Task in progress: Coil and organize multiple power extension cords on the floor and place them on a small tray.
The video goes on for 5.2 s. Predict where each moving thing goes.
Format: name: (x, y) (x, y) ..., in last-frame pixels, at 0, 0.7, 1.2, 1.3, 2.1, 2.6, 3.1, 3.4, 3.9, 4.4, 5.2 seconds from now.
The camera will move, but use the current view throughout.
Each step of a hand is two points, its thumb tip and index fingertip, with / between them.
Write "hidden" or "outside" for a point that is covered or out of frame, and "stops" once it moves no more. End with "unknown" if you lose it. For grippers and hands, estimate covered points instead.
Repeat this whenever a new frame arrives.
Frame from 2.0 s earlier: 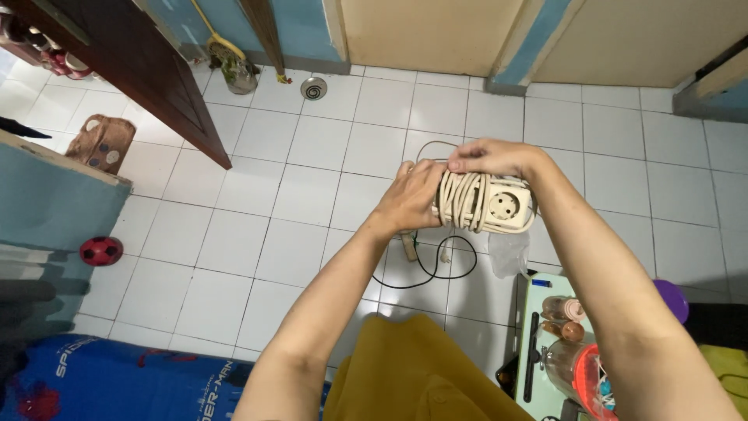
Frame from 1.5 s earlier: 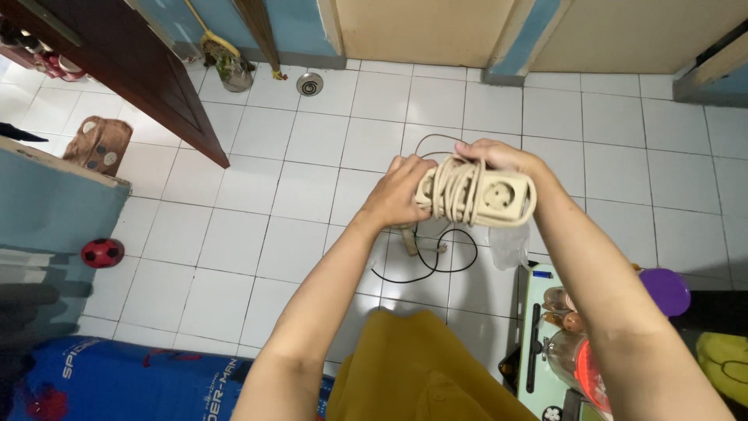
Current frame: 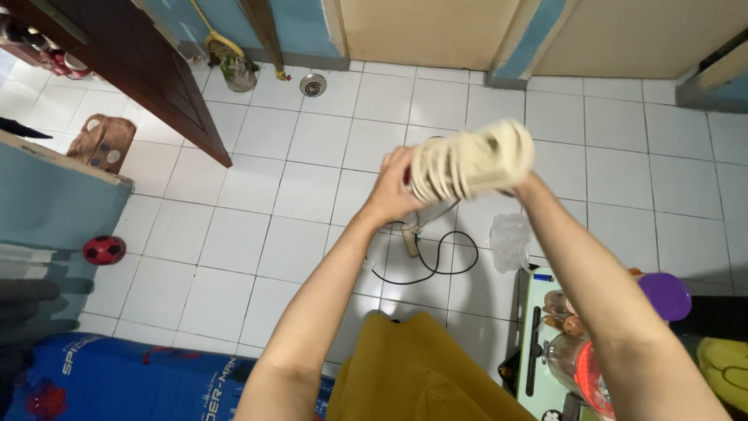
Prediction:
cream power strip with white cord and red switch: (465, 165) (417, 193) (463, 175) (452, 150) (425, 199) (457, 169) (405, 141) (419, 186) (448, 168) (425, 134) (448, 149)
left hand: (439, 205)/(433, 151) (382, 189)/(393, 159) (434, 203)/(428, 151) (431, 186)/(416, 135) (392, 202)/(405, 162) (429, 203)/(425, 149) (386, 170)/(372, 129) (382, 185)/(396, 150) (420, 207)/(422, 153) (439, 176)/(395, 154) (442, 177)/(442, 172)
right hand: (453, 161)/(448, 163) (452, 147)/(457, 142) (464, 152)/(455, 152) (454, 167)/(449, 150) (440, 192)/(443, 186) (474, 146)/(464, 140) (426, 182)/(429, 182) (433, 170)/(432, 166) (445, 147)/(440, 149) (450, 142)/(431, 148) (450, 168)/(446, 157)

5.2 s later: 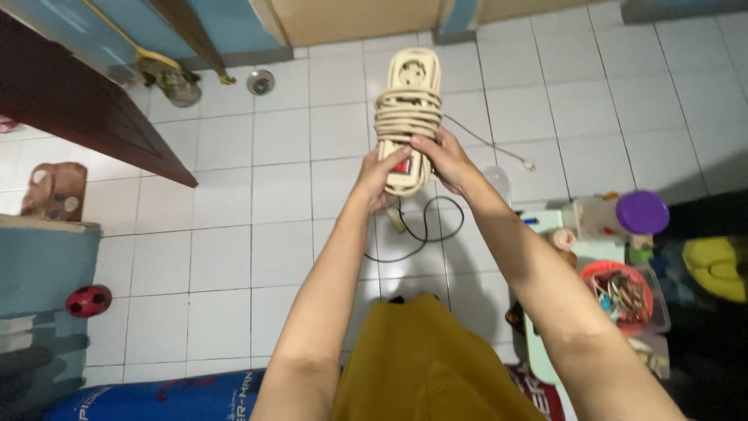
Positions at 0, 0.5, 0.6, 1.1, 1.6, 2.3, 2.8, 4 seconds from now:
cream power strip with white cord and red switch: (409, 119) (460, 119) (486, 123) (663, 170) outside (701, 307) (675, 290) (661, 315)
left hand: (408, 150)/(408, 144) (454, 149)/(447, 140) (472, 153)/(466, 145) (602, 190)/(594, 180) (709, 269)/(702, 253) (634, 291)/(637, 279) (623, 292)/(625, 275) (535, 231)/(522, 221)
right hand: (414, 138)/(409, 128) (451, 166)/(452, 148) (471, 171)/(471, 152) (595, 212)/(599, 196) (692, 290)/(709, 276) (640, 309)/(651, 309) (635, 303)/(643, 301) (539, 245)/(537, 238)

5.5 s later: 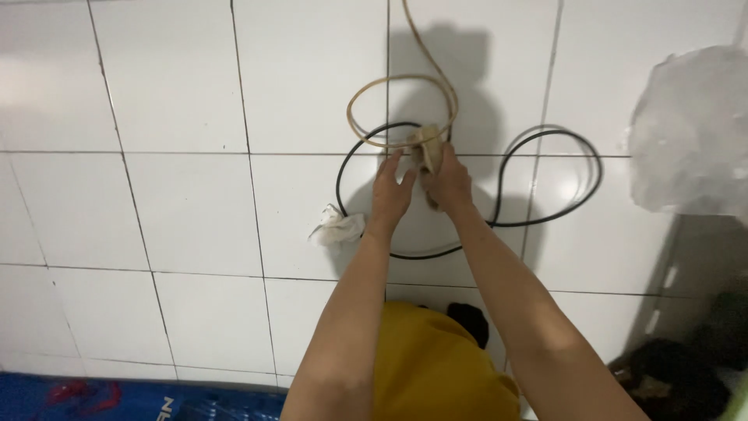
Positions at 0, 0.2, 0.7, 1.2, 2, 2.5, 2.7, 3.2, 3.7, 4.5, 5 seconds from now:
three-socket power strip with black and tan cord: (430, 161) (428, 169) (531, 89) outside outside (673, 130) (739, 168) outside (477, 67) (655, 189) (733, 159)
left hand: (415, 172)/(401, 150) (422, 162)/(397, 149) (614, 27)/(460, 28) unknown
right hand: (421, 175)/(438, 152) (426, 179)/(449, 145) (665, 277)/(686, 109) unknown

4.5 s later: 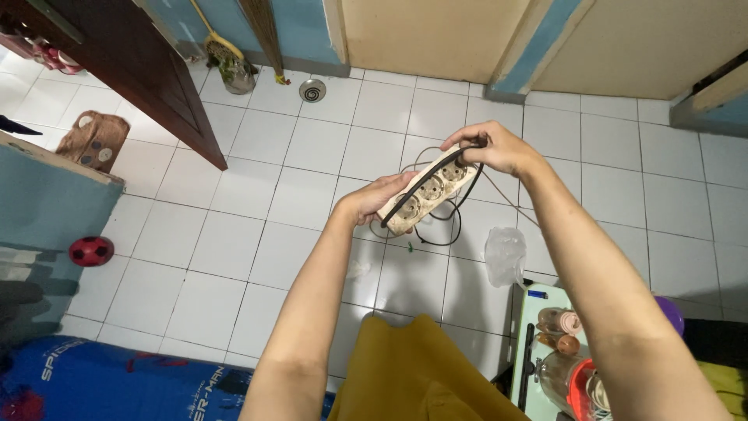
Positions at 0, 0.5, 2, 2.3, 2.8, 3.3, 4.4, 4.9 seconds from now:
three-socket power strip with black and tan cord: (429, 189) (441, 184) (445, 190) (439, 176) (407, 130) (420, 196) (410, 199) (414, 199)
left hand: (411, 171)/(428, 179) (422, 181)/(444, 196) (447, 189)/(439, 174) (434, 174)/(429, 159) (389, 136)/(386, 131) (414, 210)/(417, 179) (423, 205)/(403, 137) (425, 193)/(415, 182)
right hand: (464, 158)/(444, 149) (461, 147)/(451, 149) (468, 181)/(467, 156) (463, 135)/(456, 136) (421, 161)/(415, 149) (439, 201)/(430, 174) (430, 208)/(422, 182) (435, 160)/(429, 162)

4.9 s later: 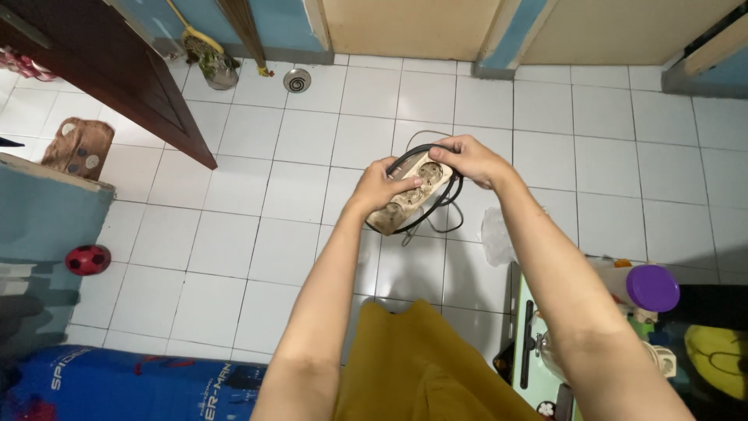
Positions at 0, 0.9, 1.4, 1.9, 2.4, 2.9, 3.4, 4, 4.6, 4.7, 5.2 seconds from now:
three-socket power strip with black and tan cord: (410, 193) (407, 177) (403, 190) (398, 137) (399, 161) (411, 172) (406, 134) (420, 165) (414, 154) (414, 148) (391, 122)
left hand: (421, 186)/(411, 176) (410, 176)/(386, 130) (407, 201)/(394, 169) (397, 137)/(383, 133) (410, 163)/(354, 103) (408, 172)/(397, 157) (395, 135)/(392, 131) (423, 183)/(423, 127) (411, 157)/(394, 135) (408, 151)/(391, 134) (376, 123)/(378, 118)
right hand: (431, 152)/(424, 154) (424, 182)/(422, 163) (419, 186)/(427, 165) (417, 140)/(405, 140) (427, 182)/(417, 149) (437, 137)/(428, 132) (428, 139)/(423, 133) (436, 175)/(427, 133) (444, 150)/(443, 133) (443, 133)/(445, 127) (414, 185)/(409, 159)

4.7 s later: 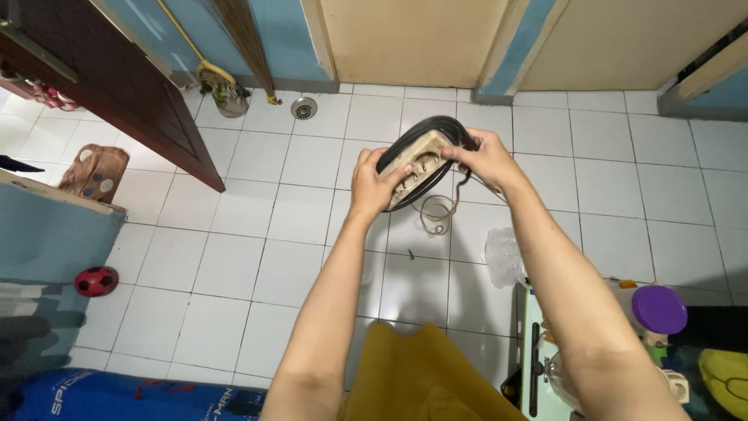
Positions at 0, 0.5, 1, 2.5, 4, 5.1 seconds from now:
three-socket power strip with black and tan cord: (415, 167) (393, 142) (409, 149) (406, 168) (398, 172) (412, 143)
left hand: (410, 169)/(393, 154) (379, 144)/(381, 139) (420, 151)/(344, 124) (391, 156)/(386, 145) (392, 189)/(391, 154) (407, 149)/(396, 131)
right hand: (443, 152)/(445, 146) (416, 202)/(411, 178) (443, 168)/(444, 139) (432, 205)/(419, 182) (456, 171)/(453, 166) (459, 143)/(443, 126)

